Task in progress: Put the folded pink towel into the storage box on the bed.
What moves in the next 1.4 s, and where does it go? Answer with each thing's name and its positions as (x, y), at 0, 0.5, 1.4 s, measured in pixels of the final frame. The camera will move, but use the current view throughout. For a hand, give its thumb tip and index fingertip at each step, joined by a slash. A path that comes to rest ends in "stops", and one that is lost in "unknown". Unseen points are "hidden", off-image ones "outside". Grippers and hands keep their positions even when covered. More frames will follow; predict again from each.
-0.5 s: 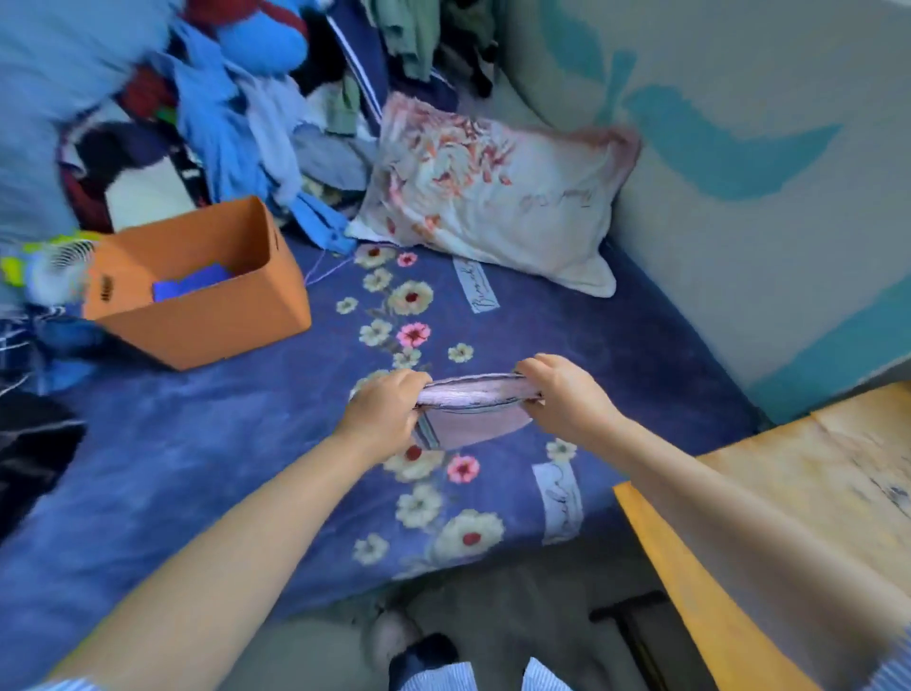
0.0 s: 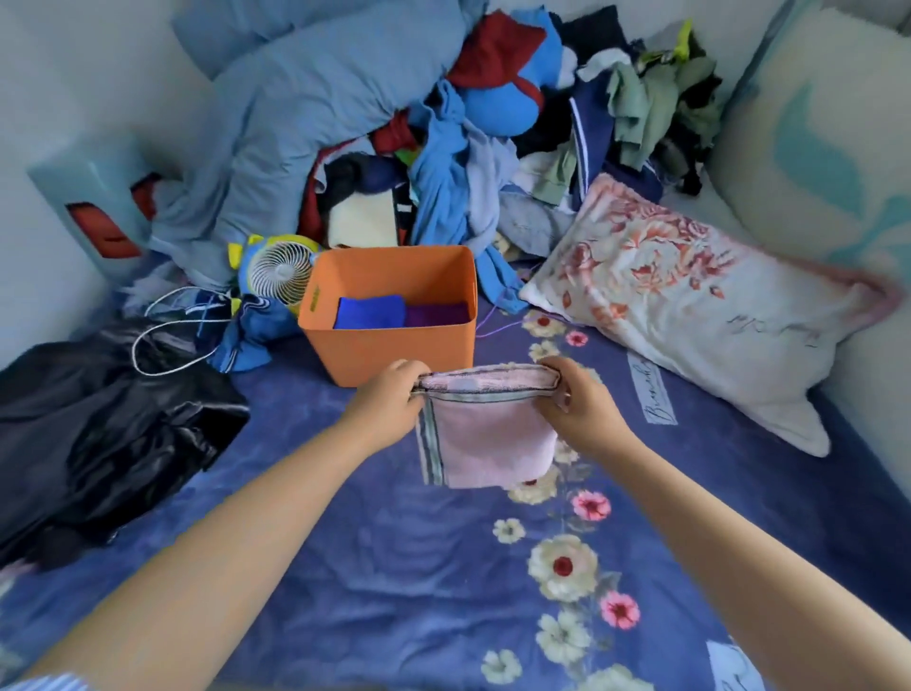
folded pink towel with striped edge: (488, 425) (428, 263) (434, 324)
left hand: (419, 388)/(427, 372) (378, 243)/(372, 223) (408, 298)/(399, 299)
right hand: (538, 396)/(535, 364) (465, 234)/(461, 221) (451, 295)/(455, 297)

